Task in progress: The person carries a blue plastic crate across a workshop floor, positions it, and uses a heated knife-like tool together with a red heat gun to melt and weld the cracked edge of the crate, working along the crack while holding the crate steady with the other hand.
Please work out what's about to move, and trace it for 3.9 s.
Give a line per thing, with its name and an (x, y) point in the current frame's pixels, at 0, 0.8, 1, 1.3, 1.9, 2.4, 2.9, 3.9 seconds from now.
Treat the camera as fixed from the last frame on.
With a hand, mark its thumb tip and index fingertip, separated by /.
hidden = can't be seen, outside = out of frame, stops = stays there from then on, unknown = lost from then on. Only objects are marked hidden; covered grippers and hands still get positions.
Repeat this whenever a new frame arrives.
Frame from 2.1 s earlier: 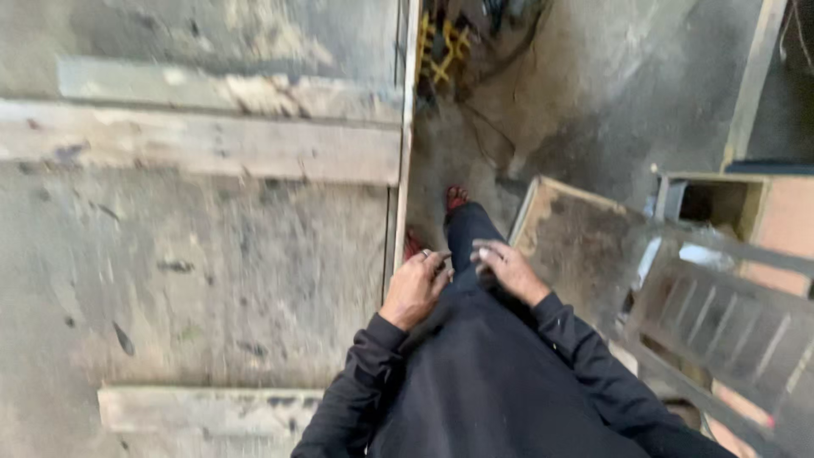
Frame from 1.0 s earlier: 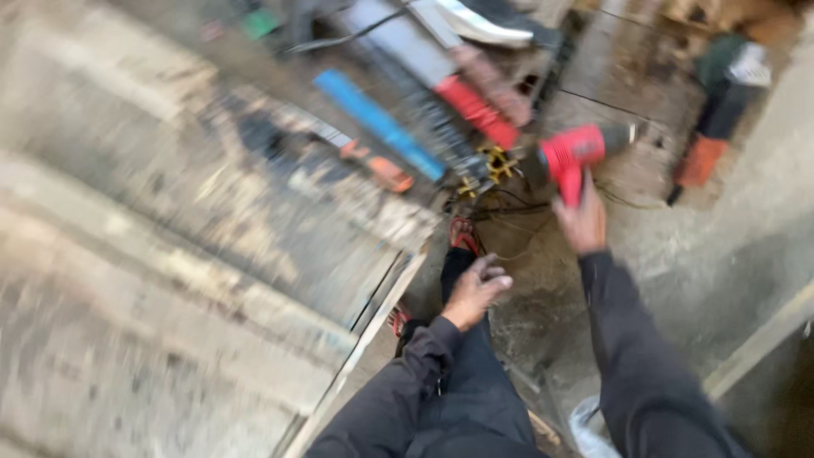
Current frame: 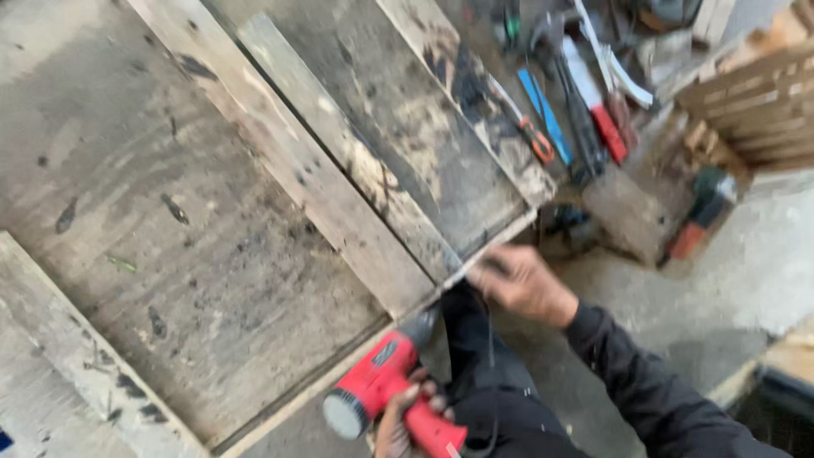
red heat gun: (385, 375) (329, 435) (238, 437) (87, 452) (70, 334) (124, 275) (64, 396) (64, 396)
large soldering iron with green and black handle: (511, 19) hidden hidden hidden (312, 346) (201, 435) outside outside
left hand: (410, 396)/(418, 379) (365, 433)/(366, 395) (301, 444)/(265, 424) (158, 446)/(130, 450) (131, 341)/(109, 346) (150, 287)/(124, 277) outside outside

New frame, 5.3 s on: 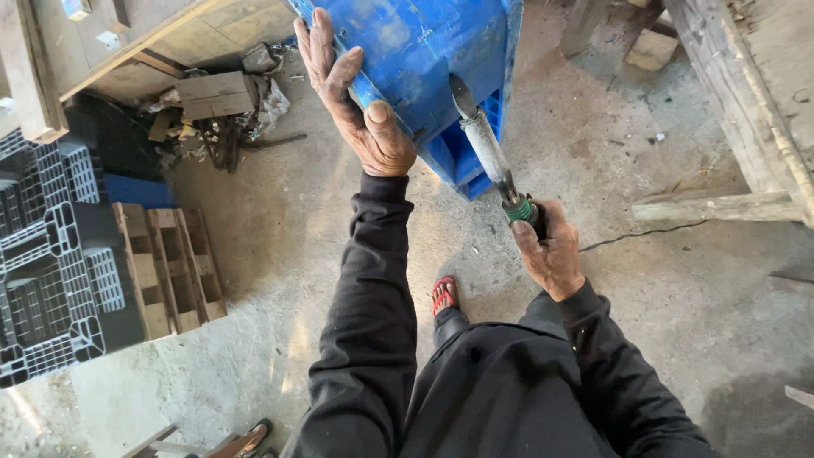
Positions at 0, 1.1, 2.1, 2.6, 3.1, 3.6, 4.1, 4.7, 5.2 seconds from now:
large soldering iron with green and black handle: (505, 186) (509, 174) (510, 187) (506, 184) (513, 175) (517, 168) (517, 168) (521, 173) (526, 180)
left hand: (382, 111)/(362, 50) (395, 112)/(379, 61) (381, 117)/(359, 55) (382, 118)/(360, 57) (401, 153)/(337, 112) (440, 138)/(394, 121) (444, 141)/(395, 114) stops
right hand: (516, 223)/(528, 207) (517, 209)/(527, 200) (519, 223)/(532, 218) (517, 219)/(529, 213) (528, 208)/(541, 200) (531, 202)/(545, 192) (523, 199)/(534, 190) (530, 208)/(533, 210) (535, 213)/(545, 215)

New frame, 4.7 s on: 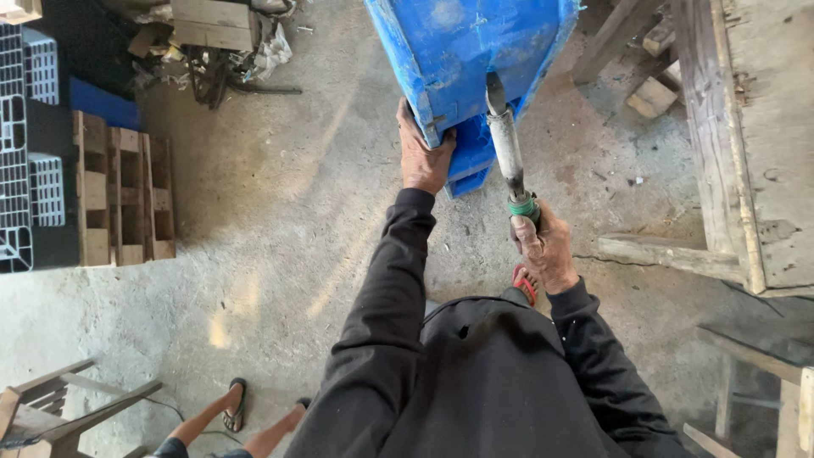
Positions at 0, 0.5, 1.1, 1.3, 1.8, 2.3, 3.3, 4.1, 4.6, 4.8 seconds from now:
large soldering iron with green and black handle: (515, 183) (519, 190) (505, 179) (496, 176) (466, 178) (465, 175) (462, 191) (464, 187) (485, 192) (496, 190)
left hand: (452, 132)/(408, 93) (450, 130)/(405, 90) (451, 133)/(404, 91) (450, 133)/(405, 92) (447, 140)/(397, 103) (446, 145)/(402, 108) (441, 137)/(407, 102) (444, 141)/(420, 113) (447, 141)/(398, 114) (448, 141)/(406, 112)
right hand: (516, 218)/(517, 221) (520, 224)/(527, 229) (505, 213)/(517, 207) (493, 204)/(507, 195) (457, 203)/(467, 201) (462, 202)/(466, 194) (463, 224)/(463, 227) (462, 219)/(463, 221) (484, 220)/(490, 219) (497, 221)/(505, 219)

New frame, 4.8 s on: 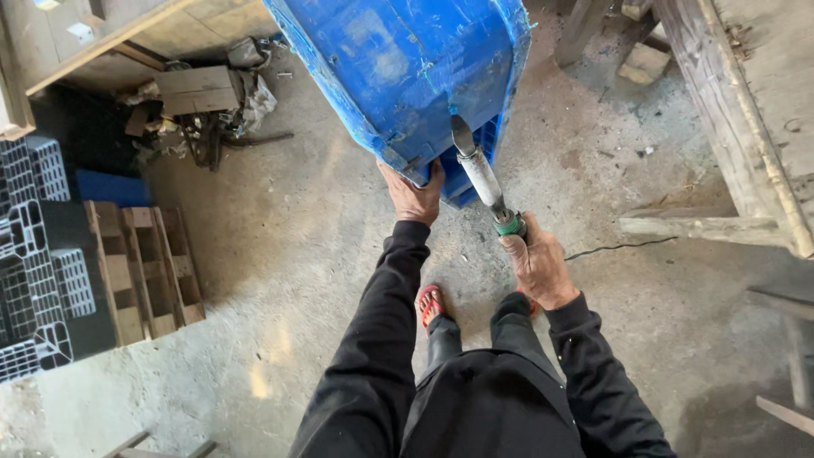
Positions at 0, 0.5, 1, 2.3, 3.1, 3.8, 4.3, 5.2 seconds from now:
large soldering iron with green and black handle: (497, 205) (503, 203) (504, 204) (489, 209) (479, 213) (491, 227) (488, 224) (500, 211)
left hand: (439, 162)/(392, 143) (441, 164)/(393, 145) (442, 162)/(390, 142) (438, 162)/(399, 144) (440, 166)/(398, 147) (439, 163)/(395, 144) (440, 163)/(400, 143) (450, 196)/(395, 169)
right hand: (504, 237)/(513, 231) (509, 234)/(516, 230) (509, 236)/(513, 233) (495, 238)/(501, 231) (482, 241)/(483, 234) (495, 254)/(491, 256) (492, 254)/(492, 257) (504, 246)/(503, 244)

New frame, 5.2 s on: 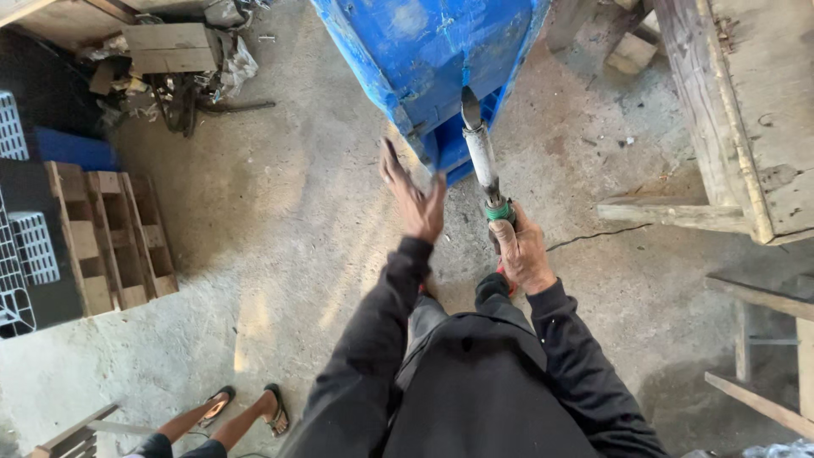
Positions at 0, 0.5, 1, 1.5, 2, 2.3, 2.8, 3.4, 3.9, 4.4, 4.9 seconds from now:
large soldering iron with green and black handle: (491, 188) (493, 194) (508, 184) (490, 184) (498, 189) (501, 194) (496, 190) (477, 193) (453, 202) (386, 195) (426, 197)
left hand: (442, 171)/(388, 141) (493, 233)/(508, 217) (504, 222)/(522, 207) (486, 216)/(502, 205) (509, 225)/(518, 204) (511, 230)/(523, 209) (505, 224)/(517, 208) (416, 182)/(360, 135) (361, 102)/(366, 23) (352, 105)/(364, 30) (351, 101)/(367, 35)
right hand: (494, 222)/(492, 221) (505, 226)/(495, 217) (521, 222)/(508, 216) (501, 215)/(485, 208) (518, 222)/(503, 221) (521, 227)/(506, 226) (516, 222)/(500, 219) (485, 228)/(477, 229) (456, 234)/(452, 232) (386, 227)/(361, 225) (428, 226)/(410, 219)

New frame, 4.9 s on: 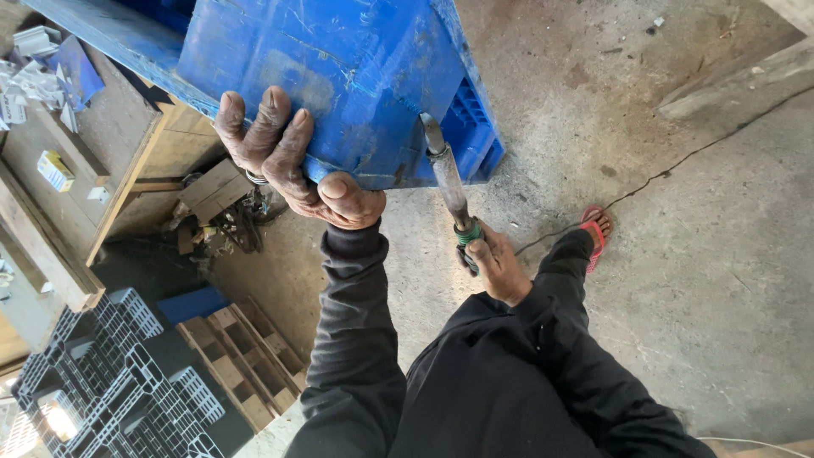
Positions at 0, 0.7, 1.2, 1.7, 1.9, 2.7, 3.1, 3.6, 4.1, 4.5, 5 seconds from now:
large soldering iron with green and black handle: (459, 214) (470, 217) (467, 211) (480, 204) (506, 186) (523, 164) (522, 169) (537, 174) (526, 175) (514, 181) (511, 193)
left hand: (328, 191)/(314, 125) (328, 206)/(307, 128) (326, 194)/(306, 127) (321, 178)/(310, 141) (331, 162)/(325, 117) (336, 151)/(331, 101) (336, 154)/(330, 102) (333, 152)/(328, 102) (339, 151)/(330, 99) (339, 153)/(332, 101) (363, 155)/(360, 103)
right hand: (474, 242)/(456, 240) (488, 244)/(466, 244) (482, 237)/(468, 233) (504, 234)/(494, 240) (527, 213)/(513, 205) (549, 187)/(540, 190) (551, 191)/(533, 193) (561, 195)/(556, 207) (552, 197)/(539, 204) (537, 206)/(524, 209) (527, 218)/(515, 227)

